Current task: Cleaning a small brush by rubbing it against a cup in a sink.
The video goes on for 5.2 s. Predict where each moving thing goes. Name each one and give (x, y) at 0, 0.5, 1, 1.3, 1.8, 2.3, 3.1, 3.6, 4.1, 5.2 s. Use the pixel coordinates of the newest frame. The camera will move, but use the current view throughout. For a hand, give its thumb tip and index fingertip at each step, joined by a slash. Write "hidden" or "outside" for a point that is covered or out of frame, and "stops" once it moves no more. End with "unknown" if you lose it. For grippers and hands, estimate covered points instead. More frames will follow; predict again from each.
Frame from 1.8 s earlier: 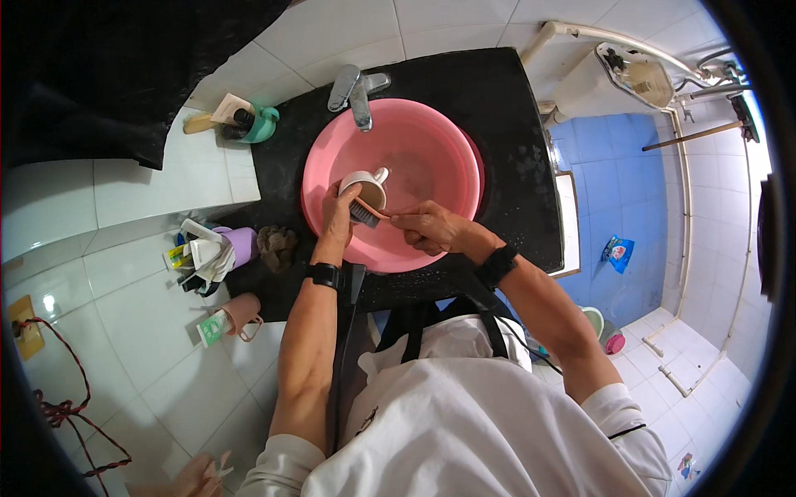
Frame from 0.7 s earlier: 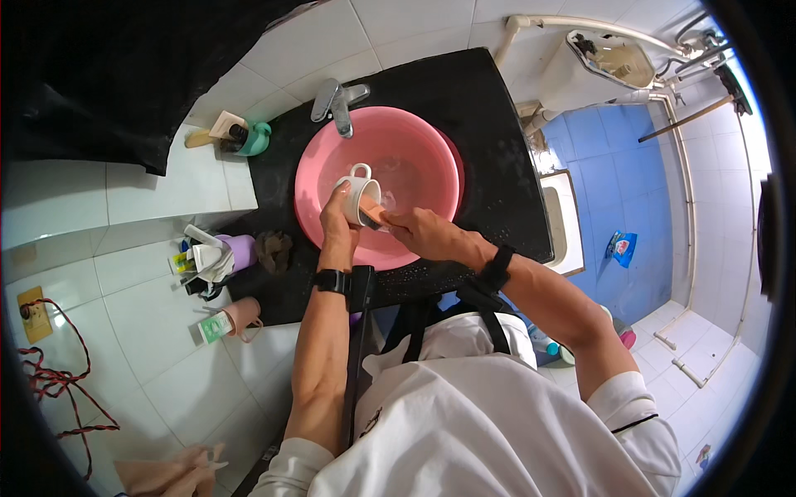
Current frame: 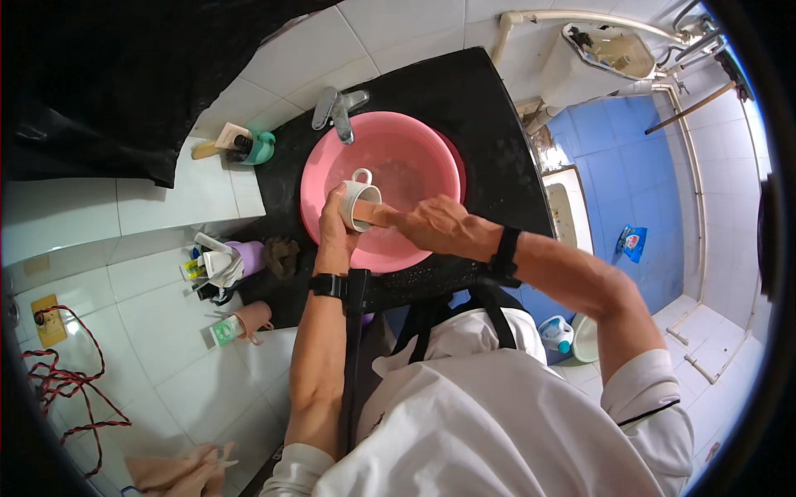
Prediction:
white mug: (361, 204) (365, 200) (367, 206) (368, 217) (365, 213) (369, 228) (365, 230) (369, 229) (364, 216) (345, 229)
orange scrub brush: (374, 214) (383, 206) (377, 226) (379, 229) (376, 222) (381, 226) (387, 229) (383, 238) (376, 232) (399, 196)
left hand: (335, 181)/(352, 180) (345, 179)/(361, 179) (341, 189)/(360, 186) (343, 189)/(361, 189) (344, 192)/(363, 191) (350, 207)/(374, 208) (345, 212)/(369, 210) (347, 210)/(371, 210) (331, 208)/(354, 198) (320, 218)/(350, 206)
right hand: (398, 225)/(383, 214) (412, 219)/(402, 214) (400, 233)/(391, 246) (406, 241)/(389, 226) (395, 237)/(388, 232) (407, 245)/(403, 245) (412, 237)/(405, 240) (405, 242)/(408, 246) (403, 230)/(414, 248) (436, 218)/(422, 217)

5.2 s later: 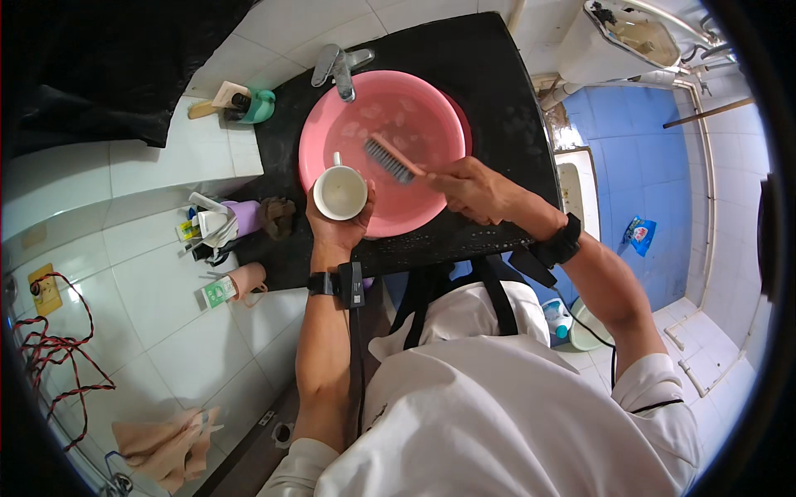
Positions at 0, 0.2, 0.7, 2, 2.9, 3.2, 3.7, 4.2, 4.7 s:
white mug: (340, 193) (337, 193) (336, 169) (374, 180) (379, 142) (338, 154) (285, 258) (275, 274) (242, 277)
orange scrub brush: (394, 159) (430, 155) (444, 183) (463, 171) (458, 167) (463, 163) (436, 172) (391, 182) (389, 171)
left hand: (315, 181)/(346, 169) (311, 175)/(353, 168) (327, 162)/(304, 151) (371, 155)/(358, 157) (377, 143)/(361, 127) (348, 150)/(328, 125) (296, 254)/(289, 250) (287, 271)/(287, 266) (281, 224)/(276, 218)
right hand: (432, 183)/(419, 181) (457, 178)/(445, 175) (467, 209)/(462, 197) (485, 213)/(487, 184) (481, 211)/(481, 179) (486, 204)/(486, 173) (467, 209)/(462, 179) (425, 214)/(418, 185) (415, 208)/(417, 180)

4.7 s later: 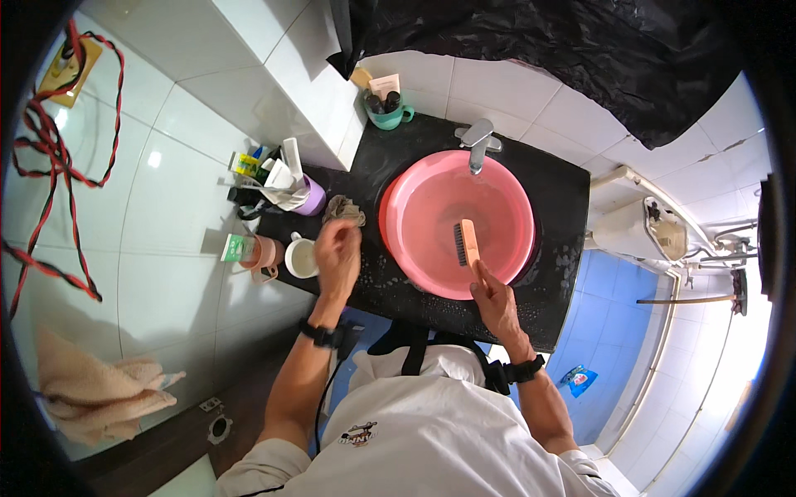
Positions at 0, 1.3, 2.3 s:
green cup with comb and toiletries: (386, 114) (385, 123) (309, 273)
left hand: (351, 229)/(348, 220) (389, 130)/(393, 136) (298, 306)/(312, 308)

